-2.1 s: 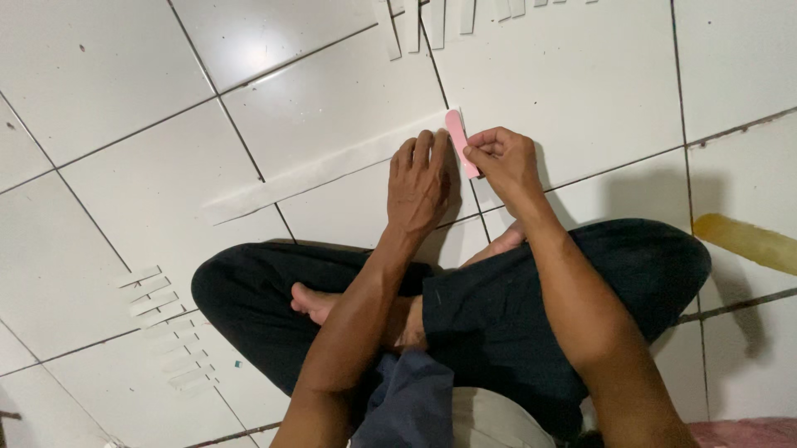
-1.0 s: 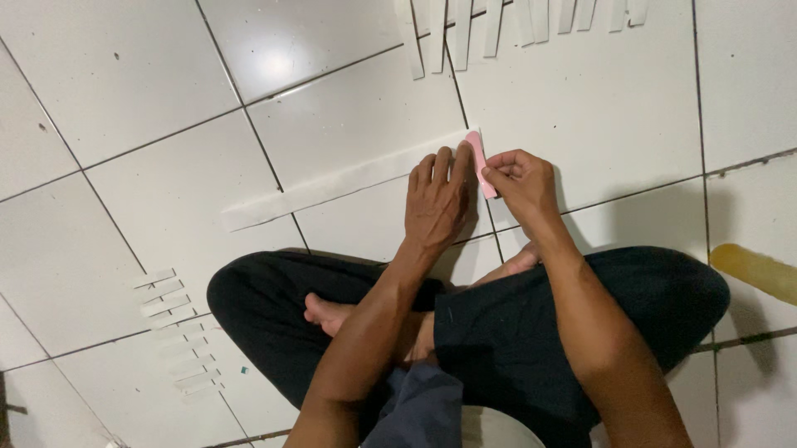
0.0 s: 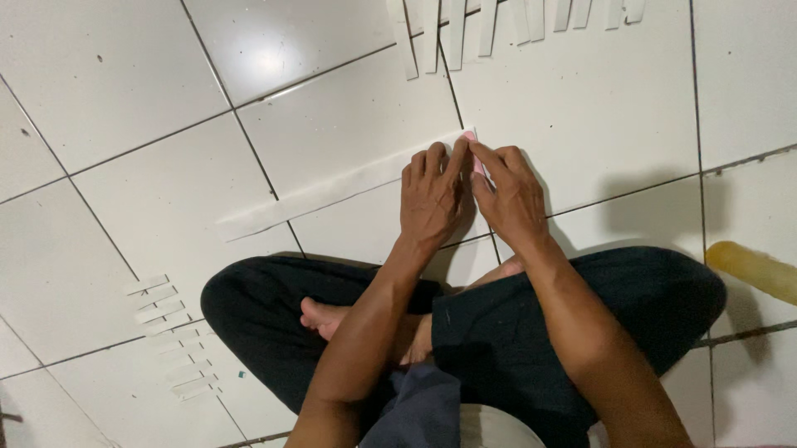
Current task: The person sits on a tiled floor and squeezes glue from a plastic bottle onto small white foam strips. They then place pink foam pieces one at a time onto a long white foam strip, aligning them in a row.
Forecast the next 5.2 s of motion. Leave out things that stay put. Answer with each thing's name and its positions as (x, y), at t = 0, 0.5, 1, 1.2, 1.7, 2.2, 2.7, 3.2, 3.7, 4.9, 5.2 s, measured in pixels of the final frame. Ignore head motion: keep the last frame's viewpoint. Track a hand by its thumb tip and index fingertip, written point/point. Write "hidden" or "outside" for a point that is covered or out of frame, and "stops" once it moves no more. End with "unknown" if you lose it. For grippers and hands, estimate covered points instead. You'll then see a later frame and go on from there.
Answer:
pink foam piece: (147, 285) (147, 285) (147, 285) (147, 285) (147, 285) (155, 271) (366, 255) (480, 164) (467, 163) stops
left hand: (461, 177)/(464, 136) (456, 161)/(460, 123) (279, 265)/(263, 239) (256, 298)/(224, 278) (209, 301)/(193, 290) (155, 256)/(147, 247) (368, 255)/(374, 239) (434, 199)/(435, 164) (441, 190)/(442, 152) (442, 195)/(445, 148) (441, 197)/(443, 150)
right hand: (476, 175)/(473, 141) (474, 182)/(473, 144) (486, 175)/(488, 152) (488, 176)/(489, 155) (490, 180)/(495, 169) (486, 199)/(483, 187) (451, 215)/(441, 210) (488, 169)/(492, 161) (476, 169)/(475, 163) (474, 175)/(473, 168) (474, 176)/(473, 169)

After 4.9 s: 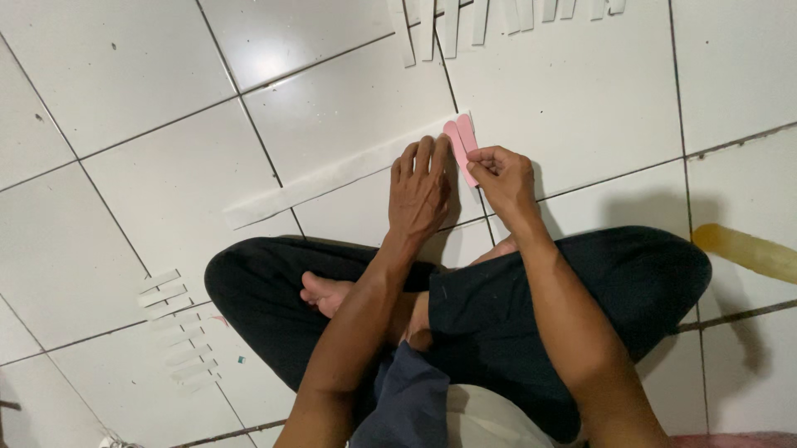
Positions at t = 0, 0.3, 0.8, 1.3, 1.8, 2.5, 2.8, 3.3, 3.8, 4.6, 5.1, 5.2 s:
long white foam strip: (349, 169) (349, 169) (349, 169) (349, 169) (349, 169) (362, 165) (340, 203) (333, 210) (348, 135) (338, 148) stops
pink foam piece: (470, 138) (470, 138) (470, 138) (470, 138) (470, 138) (484, 167) (490, 290) (490, 251) (482, 131) (468, 114) stops
pink foam piece: (461, 154) (461, 154) (463, 155) (456, 143) (455, 143) (464, 176) (463, 298) (464, 257) (468, 140) (455, 121) stops
left hand: (439, 183)/(442, 136) (438, 185)/(440, 138) (438, 176)/(443, 135) (440, 169)/(447, 130) (443, 157)/(450, 120) (442, 188)/(447, 187) (458, 252)/(462, 236) (330, 204)/(352, 205) (360, 217)/(356, 194) (269, 197)/(243, 181) (220, 352)/(221, 369) (221, 351)/(224, 365)
right hand: (470, 165)/(469, 158) (470, 165)/(469, 158) (470, 165)/(470, 160) (462, 171)/(459, 144) (458, 168)/(455, 148) (481, 153)/(483, 137) (508, 261)/(501, 242) (506, 210)/(497, 214) (467, 147)/(474, 113) (462, 144)/(465, 106) (439, 185)/(437, 170) (427, 190)/(423, 175)

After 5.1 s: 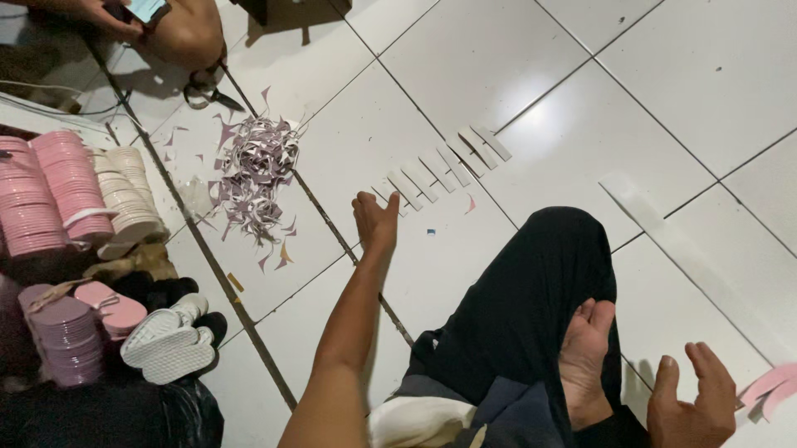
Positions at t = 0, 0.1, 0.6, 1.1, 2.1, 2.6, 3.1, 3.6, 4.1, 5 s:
pink foam piece: (380, 203) (377, 200) (523, 242) (721, 416) (730, 362) (730, 363) (728, 363) (738, 366) (738, 366) (752, 362)
left hand: (394, 196)/(373, 200) (392, 196)/(374, 200) (511, 242)/(511, 239) (679, 387)/(695, 378) (674, 343)/(725, 336) (677, 344)/(726, 337) (680, 345)/(729, 338) (687, 345)/(747, 339) (687, 342)/(752, 340) (685, 317)/(724, 299)
right hand: (668, 367)/(688, 364) (670, 361)/(690, 357) (631, 372)/(625, 356) (676, 422)/(686, 415) (699, 369)/(701, 362) (702, 370)/(705, 364) (703, 371)/(706, 365) (703, 370)/(707, 366) (710, 371)/(715, 366) (712, 369)/(757, 366)

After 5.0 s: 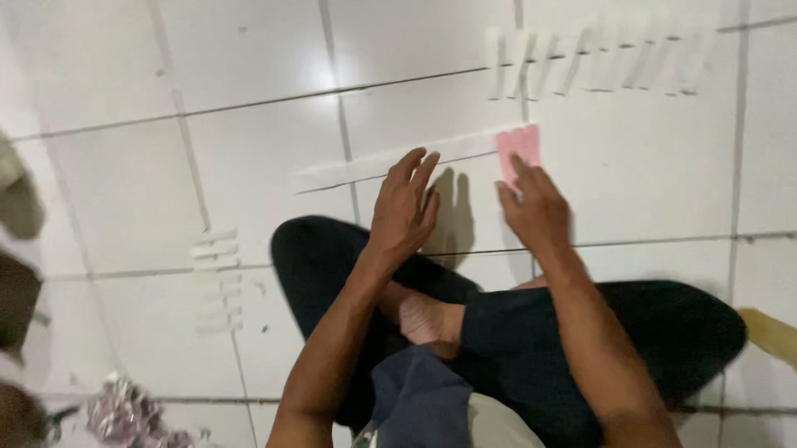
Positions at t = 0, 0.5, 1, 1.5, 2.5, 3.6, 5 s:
pink foam piece: (219, 326) (226, 318) (196, 331) (448, 277) (490, 172) (490, 171) (486, 157)
left hand: (434, 189)/(433, 153) (224, 310)/(221, 322) (192, 319)/(187, 320) (447, 265)/(452, 262) (467, 191)/(474, 157) (469, 193)/(474, 157) (477, 177)/(484, 146)
right hand: (501, 185)/(512, 154) (554, 175)/(555, 160) (530, 204)/(536, 189) (460, 272)/(454, 263) (497, 175)/(497, 166) (495, 175)/(496, 167) (491, 186)/(488, 155)

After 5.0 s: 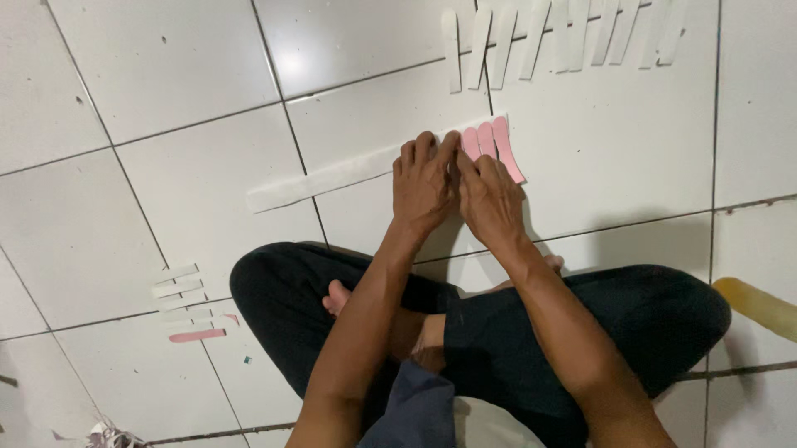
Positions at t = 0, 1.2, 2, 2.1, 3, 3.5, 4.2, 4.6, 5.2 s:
pink foam piece: (197, 335) (200, 342) (453, 221) (462, 193) (450, 170) (452, 170) (452, 171) (449, 167) (444, 159)
left hand: (450, 172)/(453, 139) (184, 335)/(170, 337) (431, 200)/(425, 178) (428, 190)/(426, 157) (423, 199)/(427, 159) (423, 198)/(427, 159) (425, 192)/(433, 149) (429, 188)/(440, 148) (436, 172)/(441, 135)
right hand: (466, 181)/(459, 149) (482, 218)/(480, 200) (464, 233)/(465, 219) (470, 206)/(470, 194) (458, 182)/(459, 171) (459, 182)/(460, 170) (458, 182)/(460, 171) (453, 185)/(455, 162) (451, 188)/(448, 151)

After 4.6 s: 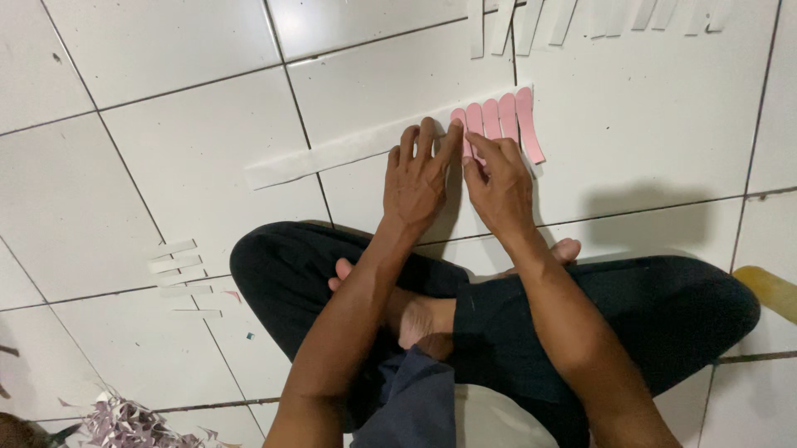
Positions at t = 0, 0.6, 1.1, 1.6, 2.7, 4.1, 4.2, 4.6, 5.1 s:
pink foam piece: (196, 314) (196, 314) (196, 314) (198, 305) (486, 205) (451, 151) stops
left hand: (440, 164)/(455, 121) (447, 147)/(455, 106) (239, 247)/(223, 236) (207, 281)/(205, 287) (430, 189)/(430, 154) (426, 185)/(433, 140) stops
right hand: (466, 161)/(469, 137) (463, 165)/(463, 125) (493, 155)/(493, 135) (514, 173)/(516, 157) (491, 201)/(493, 189) (463, 168)/(463, 157) stops

